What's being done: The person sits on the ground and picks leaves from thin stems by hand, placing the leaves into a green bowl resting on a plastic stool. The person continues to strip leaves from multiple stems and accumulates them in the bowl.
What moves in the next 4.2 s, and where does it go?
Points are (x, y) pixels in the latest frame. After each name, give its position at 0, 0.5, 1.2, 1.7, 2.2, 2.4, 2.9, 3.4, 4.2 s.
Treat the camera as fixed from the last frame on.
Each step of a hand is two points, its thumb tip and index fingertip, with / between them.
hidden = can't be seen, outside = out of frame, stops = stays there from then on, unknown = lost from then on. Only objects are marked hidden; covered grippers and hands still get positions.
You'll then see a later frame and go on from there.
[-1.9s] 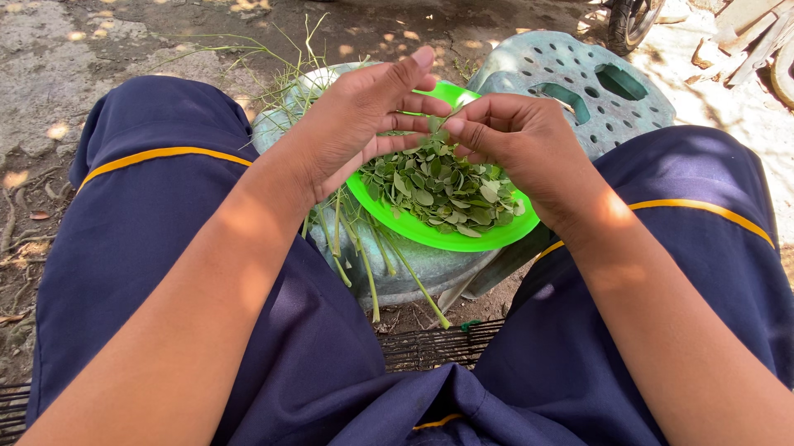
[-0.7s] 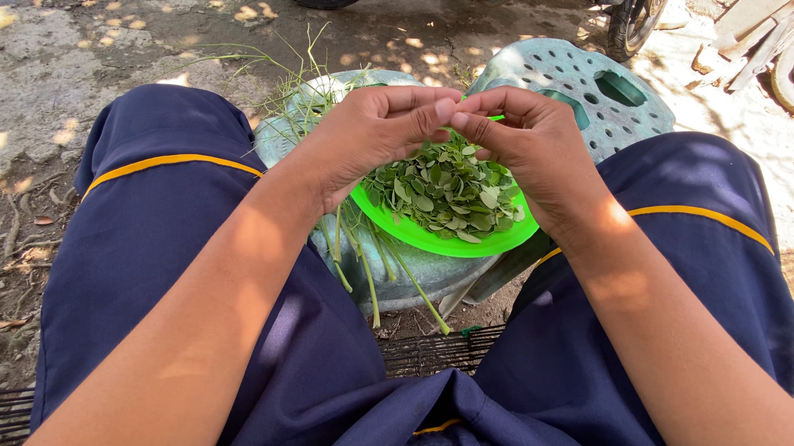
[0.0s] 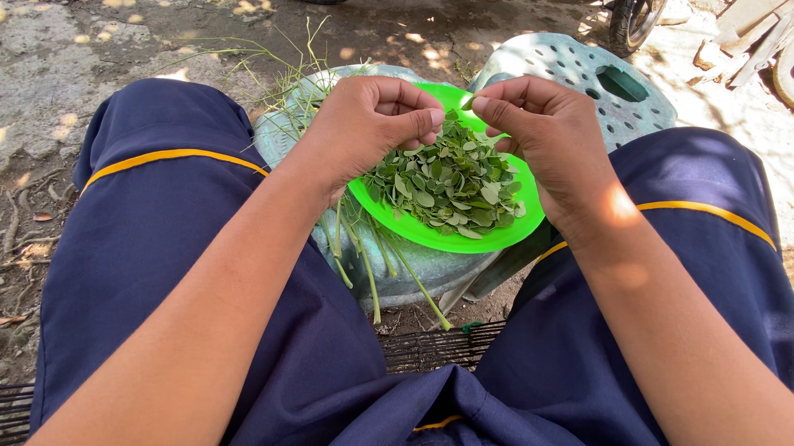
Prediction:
small leafy sprig: (452, 113) (427, 122) (454, 115) (385, 92) (343, 123) hidden hidden hidden hidden
left hand: (439, 117)/(440, 117) (417, 114)/(416, 114) (442, 122)/(427, 115) (379, 88)/(378, 96) (336, 119)/(337, 111) (347, 109)/(353, 101) (423, 156)/(422, 128) (378, 131)/(409, 119) (426, 117)/(427, 101)
right hand: (483, 105)/(479, 104) (504, 89)/(501, 92) (468, 116)/(466, 115) (473, 119)/(472, 111) (458, 145)/(459, 136) (464, 151)/(464, 140) (457, 135)/(451, 118) (473, 136)/(475, 116) (461, 117)/(457, 121)

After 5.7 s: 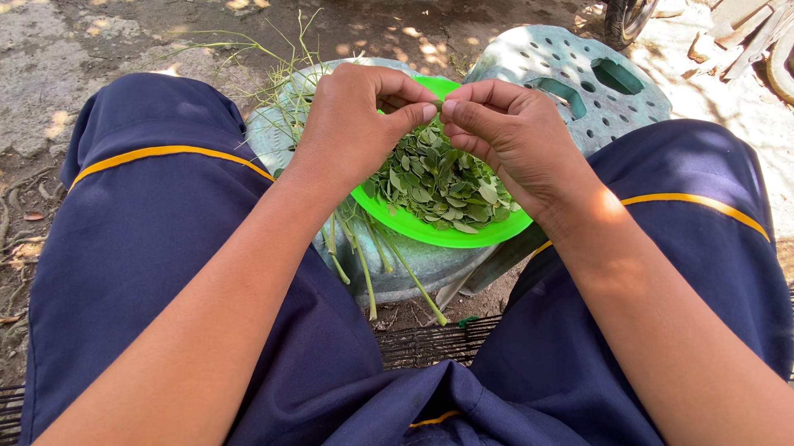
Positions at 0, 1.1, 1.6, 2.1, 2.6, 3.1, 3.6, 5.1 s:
small leafy sprig: (439, 108) (438, 111) (447, 118) (417, 106) hidden hidden hidden hidden
small leafy sprig: hidden hidden hidden hidden (437, 124) (436, 108) (443, 109) (453, 108)
left hand: (432, 111)/(428, 99) (407, 112)/(402, 107) (441, 121)/(435, 106) (413, 107)/(407, 95) (304, 105)/(314, 95) (428, 110)/(428, 91) (433, 107)/(433, 72) (429, 107)/(421, 89)
right hand: (453, 104)/(448, 105) (456, 109)/(453, 113) (459, 112)/(451, 128) (458, 116)/(450, 127) (450, 117)/(453, 115) (451, 107)/(451, 100) (450, 107)/(453, 103) (470, 105)/(469, 102)

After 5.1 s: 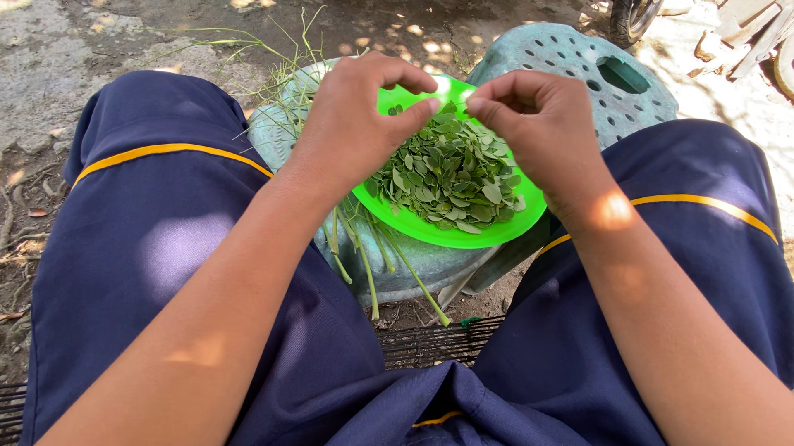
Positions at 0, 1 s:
small leafy sprig: (457, 109) (442, 117)
left hand: (432, 107)/(424, 90) (429, 114)/(425, 114)
right hand: (473, 105)/(473, 103) (455, 116)/(458, 110)

